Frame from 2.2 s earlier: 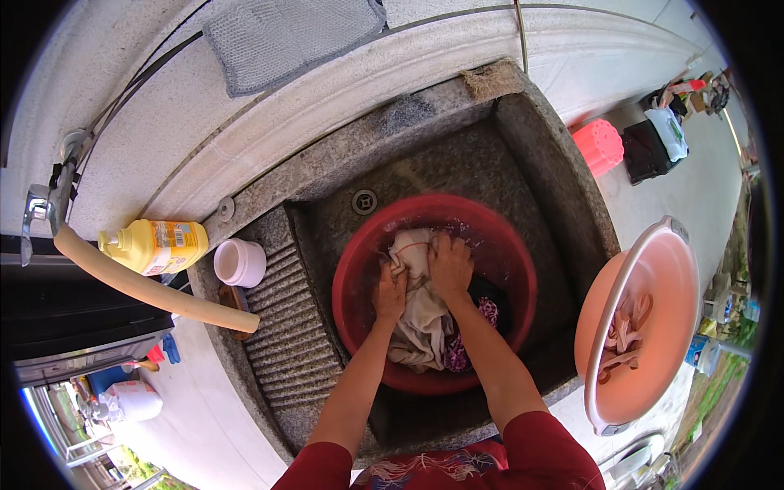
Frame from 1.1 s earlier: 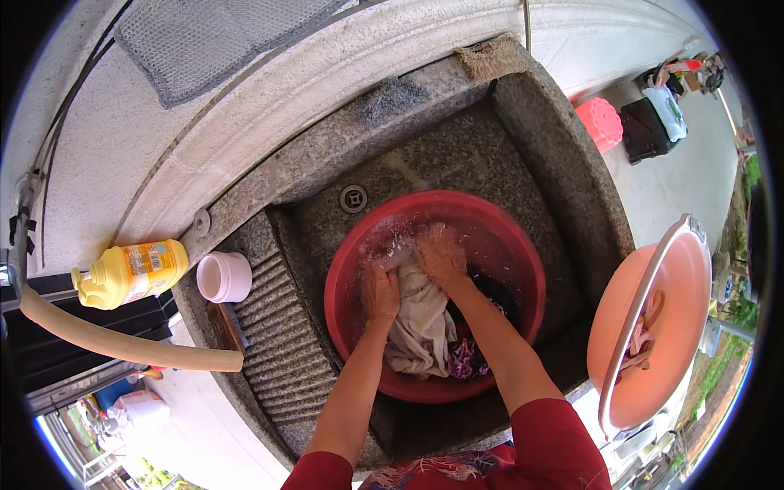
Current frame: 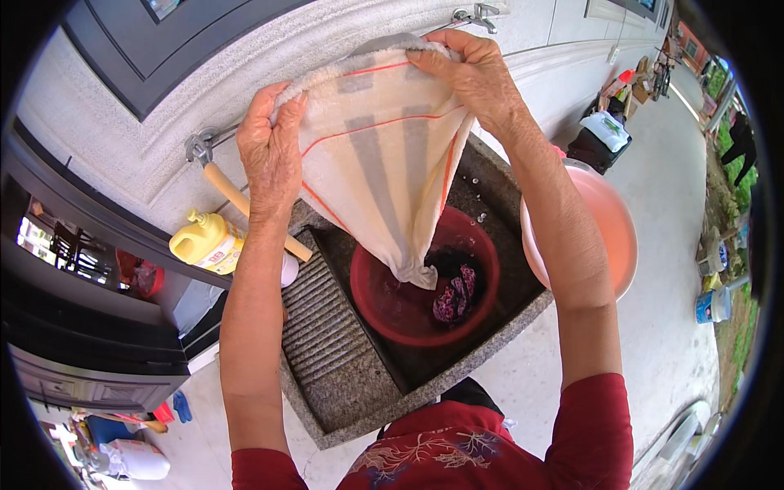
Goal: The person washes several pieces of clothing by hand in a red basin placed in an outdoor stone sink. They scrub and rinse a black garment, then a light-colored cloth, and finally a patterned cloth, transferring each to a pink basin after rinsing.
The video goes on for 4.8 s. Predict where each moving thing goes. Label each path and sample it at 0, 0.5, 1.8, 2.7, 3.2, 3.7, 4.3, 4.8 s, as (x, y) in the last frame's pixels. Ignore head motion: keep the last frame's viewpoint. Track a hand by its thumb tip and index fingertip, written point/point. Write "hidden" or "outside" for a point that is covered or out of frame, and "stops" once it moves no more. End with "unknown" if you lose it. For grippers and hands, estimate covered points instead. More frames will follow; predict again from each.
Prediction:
light beige cloth with orange and grey stripes: (382, 153) (409, 244) (416, 260) (413, 287) (416, 302) (407, 270) (402, 220) (382, 260)
left hand: (302, 97)/(296, 89) (383, 245)/(377, 240) (415, 275)/(412, 271) (405, 277)/(401, 275) (410, 285)/(408, 286) (383, 261)/(385, 269) (401, 207)/(390, 200) (376, 231)/(374, 223)
right hand: (411, 61)/(410, 54) (422, 226)/(424, 216) (422, 265)/(424, 261) (415, 284)/(420, 284) (422, 283)/(424, 281) (415, 242)/(418, 245) (388, 181)/(385, 168) (432, 280)/(425, 260)

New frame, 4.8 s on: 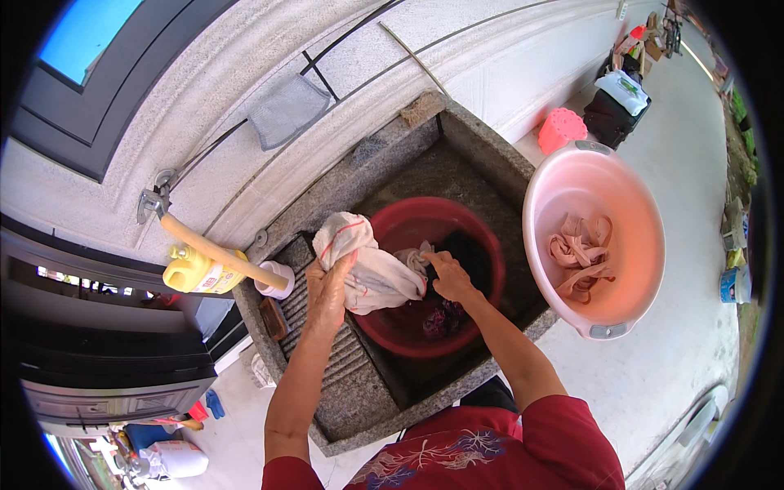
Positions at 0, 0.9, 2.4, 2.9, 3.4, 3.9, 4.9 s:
light beige cloth with orange and grey stripes: (374, 272) (389, 291) (394, 298) (366, 296) (323, 333) (324, 356) (336, 359)
left hand: (353, 253)/(353, 241) (363, 329)/(356, 322) (368, 337)/(361, 328) (348, 338)/(352, 325) (319, 354)/(324, 341) (309, 365)/(321, 367) (332, 352)/(330, 349)
right hand: (436, 283)/(428, 261) (409, 268)/(402, 252) (411, 266)/(405, 254) (355, 240)/(348, 234) (315, 305)/(305, 304) (318, 368)/(321, 356) (329, 348)/(336, 343)

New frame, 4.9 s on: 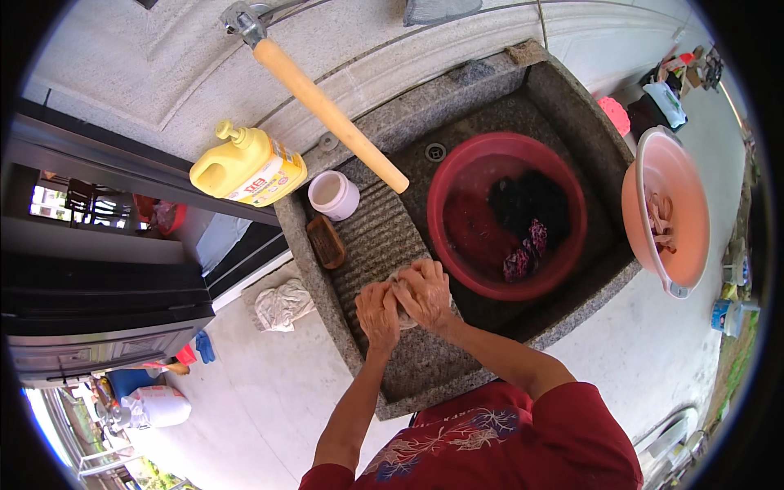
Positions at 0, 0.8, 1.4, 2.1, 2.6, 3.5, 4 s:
left hand: (398, 291)/(391, 287) (385, 256)/(375, 261) (386, 256)/(376, 260) (396, 301)/(393, 302) (406, 306)/(391, 307) (390, 279)/(378, 285) (405, 319)/(371, 287)
right hand: (400, 286)/(406, 280) (384, 253)/(393, 250) (385, 251)/(396, 245) (402, 305)/(409, 294) (401, 308)/(407, 297) (394, 279)/(402, 276) (418, 300)/(420, 269)

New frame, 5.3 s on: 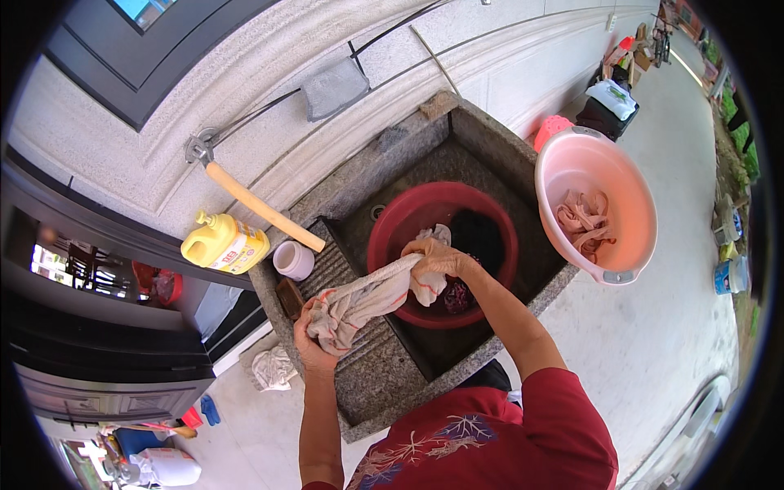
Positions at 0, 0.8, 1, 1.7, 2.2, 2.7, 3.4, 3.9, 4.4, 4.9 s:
light beige cloth with orange and grey stripes: (374, 294) (424, 257) (419, 250) (384, 252) (400, 260) (415, 251) (405, 254) (393, 260) (416, 252) (415, 250)
left hand: (305, 314)/(321, 296) (418, 269)/(407, 249) (396, 256)/(393, 248) (381, 246)/(398, 239) (392, 261)/(404, 261) (411, 267)/(400, 251) (380, 245)/(403, 238) (381, 256)/(402, 246) (392, 272)/(382, 271) (422, 265)/(407, 253)
right hand: (411, 278)/(398, 253) (421, 249)/(417, 231) (429, 234)/(424, 220) (380, 268)/(387, 250) (408, 242)/(419, 239) (423, 238)/(418, 224) (378, 288)/(378, 272) (391, 262)/(394, 254) (431, 219)/(435, 214) (420, 247)/(415, 228)

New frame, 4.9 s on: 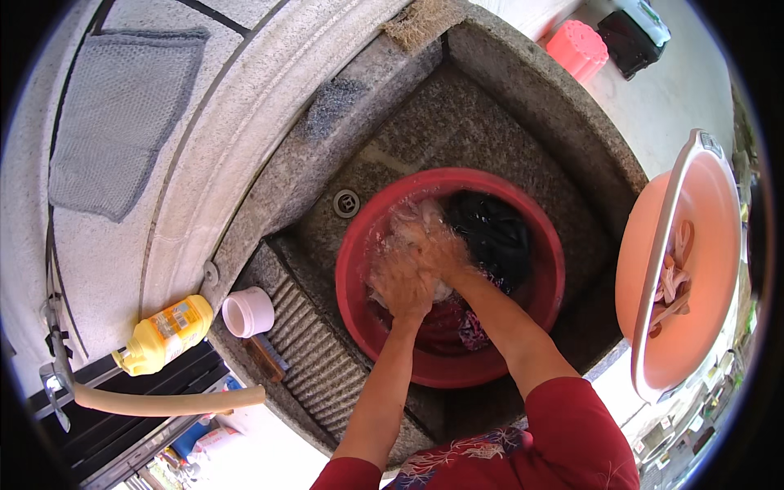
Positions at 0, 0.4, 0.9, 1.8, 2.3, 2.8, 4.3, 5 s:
light beige cloth with orange and grey stripes: (410, 249) (395, 270) (416, 278) (440, 367) (436, 368) (445, 355) (369, 439) (357, 439)
left hand: (423, 269)/(401, 251) (413, 271)/(399, 255) (407, 310)/(390, 296) (404, 350)/(424, 331) (368, 391)/(420, 343) (481, 398)/(400, 339) (325, 422)/(308, 397) (392, 442)/(375, 405)
right hand: (417, 246)/(408, 219) (418, 284)/(392, 265) (445, 281)/(418, 253) (477, 407)/(469, 372) (465, 322)/(407, 286) (430, 328)/(405, 316) (372, 444)/(338, 443) (346, 402)/(352, 407)

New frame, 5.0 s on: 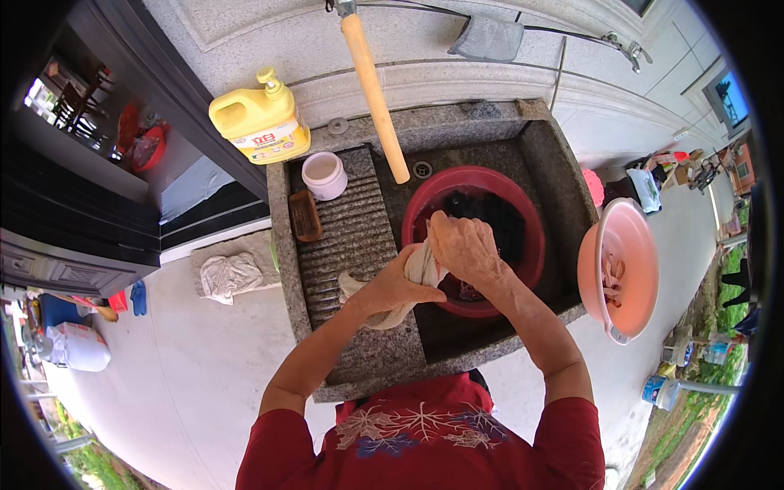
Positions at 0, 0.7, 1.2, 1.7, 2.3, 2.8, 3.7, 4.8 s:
light beige cloth with orange and grey stripes: (398, 292) (399, 278) (409, 263) (410, 259) (412, 253) (415, 258) (421, 260) (406, 303)
left hand: (441, 291)/(432, 263) (407, 263)/(427, 274) (411, 306)/(409, 264) (422, 261)/(411, 248) (406, 263)/(416, 231) (395, 322)/(426, 279) (416, 258)/(411, 245) (399, 283)/(430, 261)
right hand: (437, 231)/(443, 233) (431, 241)/(423, 229) (445, 224)/(446, 215) (457, 274)/(454, 268) (449, 253)/(434, 236) (453, 202)/(459, 197) (441, 290)/(435, 283) (473, 270)/(432, 260)

